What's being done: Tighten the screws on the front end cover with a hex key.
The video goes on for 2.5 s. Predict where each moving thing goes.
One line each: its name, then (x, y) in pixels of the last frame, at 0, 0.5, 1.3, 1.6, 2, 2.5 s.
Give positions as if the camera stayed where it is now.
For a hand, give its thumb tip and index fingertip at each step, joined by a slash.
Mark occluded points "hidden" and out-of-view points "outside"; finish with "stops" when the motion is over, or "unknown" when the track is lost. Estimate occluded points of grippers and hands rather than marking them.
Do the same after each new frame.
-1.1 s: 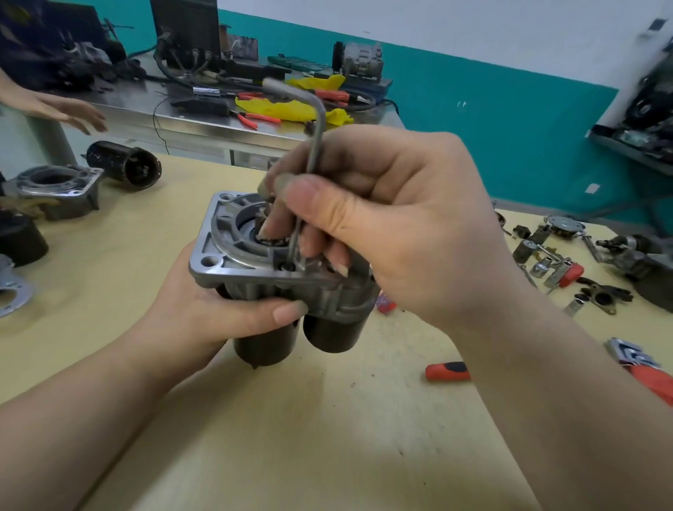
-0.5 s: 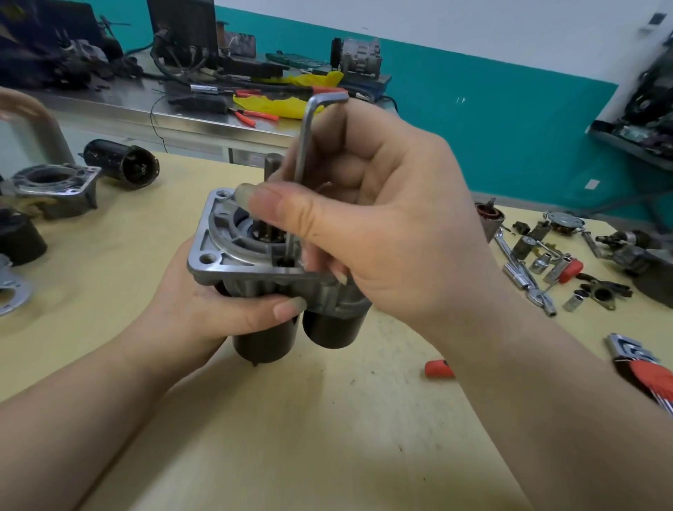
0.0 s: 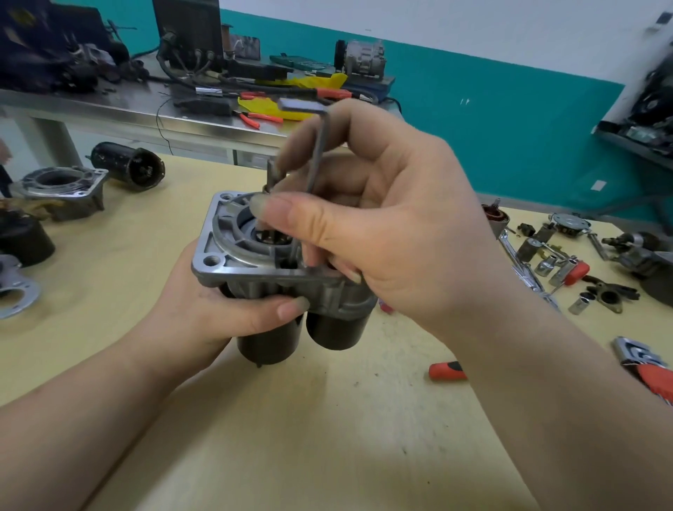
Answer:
silver L-shaped hex key: (314, 172) (297, 175) (293, 176) (297, 183) (319, 177) (468, 132)
starter motor with aluminium end cover: (286, 276) (287, 275) (285, 277) (285, 276) (293, 273) (303, 276)
left hand: (283, 306)/(266, 253) (288, 305)/(264, 255) (290, 304)/(265, 246) (296, 302)/(287, 246) (304, 292)/(296, 227) (311, 299)/(308, 243)
right hand: (275, 206)/(292, 174) (287, 178)/(270, 154) (293, 120)/(257, 151) (257, 119)/(274, 175) (305, 108)/(290, 127) outside/(488, 39)

